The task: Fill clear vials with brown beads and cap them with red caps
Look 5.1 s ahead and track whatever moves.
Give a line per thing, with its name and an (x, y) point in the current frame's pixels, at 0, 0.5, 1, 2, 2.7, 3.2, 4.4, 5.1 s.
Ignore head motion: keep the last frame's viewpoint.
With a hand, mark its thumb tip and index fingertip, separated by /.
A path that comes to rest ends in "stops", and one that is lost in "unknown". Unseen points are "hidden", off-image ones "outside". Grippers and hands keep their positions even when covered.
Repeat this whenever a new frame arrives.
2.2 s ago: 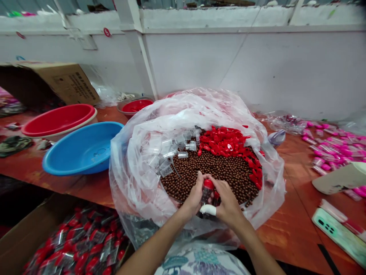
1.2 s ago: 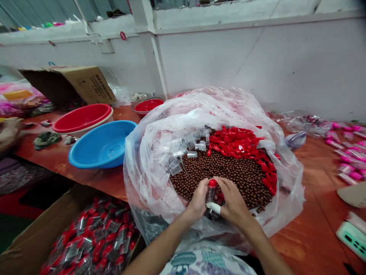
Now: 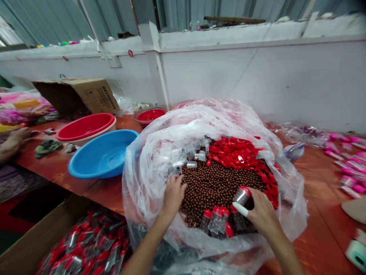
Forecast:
red-capped vial of beads: (241, 197) (254, 219) stops
clear vial: hidden (185, 182) (204, 184) (215, 182) (219, 195) (219, 198) (217, 204) (212, 199)
red flip cap: hidden hidden hidden (241, 187) (232, 183) (233, 185) (217, 192) (211, 189)
left hand: (186, 185)/(187, 177) (187, 184)/(189, 177) (204, 185)/(207, 180) (216, 183)/(216, 177) (219, 200)/(222, 189) (218, 202)/(222, 191) (219, 206)/(223, 200) (212, 202)/(216, 194)
right hand: (238, 205)/(244, 189) (235, 179)/(228, 171) (218, 164)/(212, 160) (244, 194)/(239, 185) (236, 190)/(234, 180) (235, 192)/(232, 183) (227, 202)/(221, 184) (230, 192)/(224, 180)

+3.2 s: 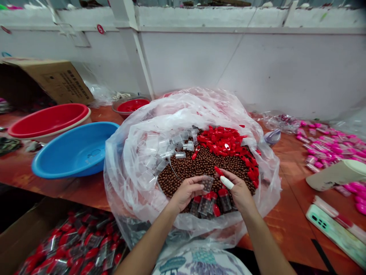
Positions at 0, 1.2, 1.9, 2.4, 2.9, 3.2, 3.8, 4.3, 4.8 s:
clear vial: (207, 184) (205, 191) (200, 186) (198, 188) (200, 187) (198, 186) (202, 186) (201, 189) (201, 189)
red flip cap: (219, 171) (205, 179) (199, 177) (197, 178) (200, 179) (198, 178) (200, 176) (197, 178) (201, 179)
left hand: (205, 188)/(209, 178) (207, 192)/(210, 186) (200, 188)/(204, 181) (198, 188)/(201, 181) (202, 191)/(204, 182) (199, 188)/(200, 180) (202, 191)/(203, 180) (203, 193)/(203, 182) (195, 179)/(204, 179)
right hand: (222, 178)/(218, 170) (214, 187)/(208, 171) (217, 178)/(211, 168) (221, 179)/(214, 177) (211, 180)/(209, 174) (213, 190)/(209, 174) (217, 175)/(214, 171) (206, 196)/(205, 177) (202, 199)/(210, 174)

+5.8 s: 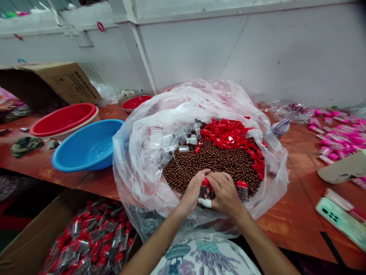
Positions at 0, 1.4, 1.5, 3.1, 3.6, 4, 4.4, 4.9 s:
red-capped vial of beads: (242, 191) (235, 196) (240, 198) (146, 214) hidden hidden hidden hidden
bunch of red-capped vials: hidden (217, 199) (218, 200) (103, 259) hidden hidden hidden hidden
left hand: (203, 174)/(210, 170) (219, 212)/(217, 187) (223, 214)/(218, 189) (113, 248)/(108, 238) unknown
right hand: (204, 197)/(204, 177) (229, 196)/(230, 185) (231, 196)/(234, 185) (138, 230)/(143, 216) (108, 239)/(100, 220) (204, 172)/(197, 170) (207, 152)/(202, 149) (205, 152)/(203, 149)

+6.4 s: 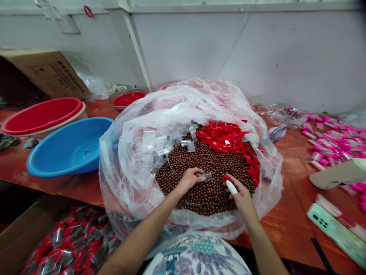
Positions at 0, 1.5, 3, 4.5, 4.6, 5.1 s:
clear vial: (206, 176) (205, 181) (203, 194) (205, 194) (212, 190) (226, 204)
red flip cap: (226, 179) (215, 176) (208, 185) (206, 185) (214, 182) (223, 194)
left hand: (206, 180)/(206, 174) (205, 186)/(205, 178) (200, 178)/(208, 180) (204, 174)/(211, 174) (199, 165)/(204, 162) (190, 154)/(195, 150)
right hand: (229, 185)/(227, 174) (220, 182)/(215, 171) (206, 197)/(213, 174) (206, 200)/(206, 181) (211, 198)/(213, 180) (226, 159)/(218, 151)

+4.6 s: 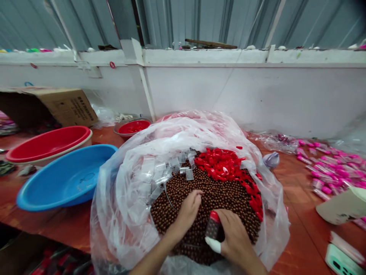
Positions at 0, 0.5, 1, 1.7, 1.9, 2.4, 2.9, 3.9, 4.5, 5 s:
clear vial: (213, 228) (229, 246) stops
red flip cap: (215, 216) (225, 233) stops
clear vial: hidden (190, 180) (196, 202) (208, 200) (206, 206) (206, 212) (206, 217) (208, 223) (207, 225) (203, 226)
red flip cap: hidden hidden (221, 178) (232, 207) (230, 206) (220, 205) (213, 211) (215, 214) (213, 217) (209, 216)
left hand: (198, 196)/(203, 193) (189, 183)/(194, 178) (200, 202)/(200, 197) (208, 203)/(206, 191) (205, 207)/(205, 196) (206, 218)/(207, 203) (206, 224)/(208, 208) (208, 228)/(210, 212) (206, 232)/(209, 216) (205, 231)/(207, 214)
right hand: (213, 239)/(213, 214) (225, 188)/(217, 180) (221, 181)/(219, 174) (233, 213)/(233, 200) (231, 213)/(230, 200) (224, 212)/(222, 199) (218, 219)/(213, 206) (219, 225)/(215, 206) (219, 224)/(214, 212) (215, 229)/(208, 212)

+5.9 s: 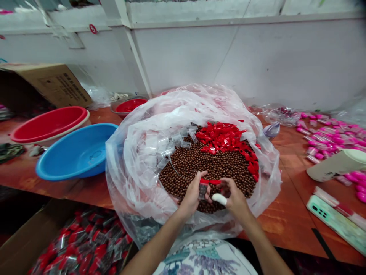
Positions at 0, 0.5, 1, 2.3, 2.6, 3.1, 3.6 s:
clear vial: hidden hidden hidden (204, 158) (205, 165) (199, 172) (201, 173)
left hand: (200, 174)/(209, 172) (204, 176)/(213, 177) (203, 174)/(211, 172) (205, 160)/(207, 155) (204, 168)/(205, 161) (199, 174)/(200, 168) (199, 177)/(201, 169)
right hand: (214, 196)/(215, 182) (207, 202)/(208, 178) (211, 196)/(212, 179) (233, 179)/(220, 166) (226, 167)/(217, 157) (214, 153)/(209, 147) (212, 158)/(209, 153)

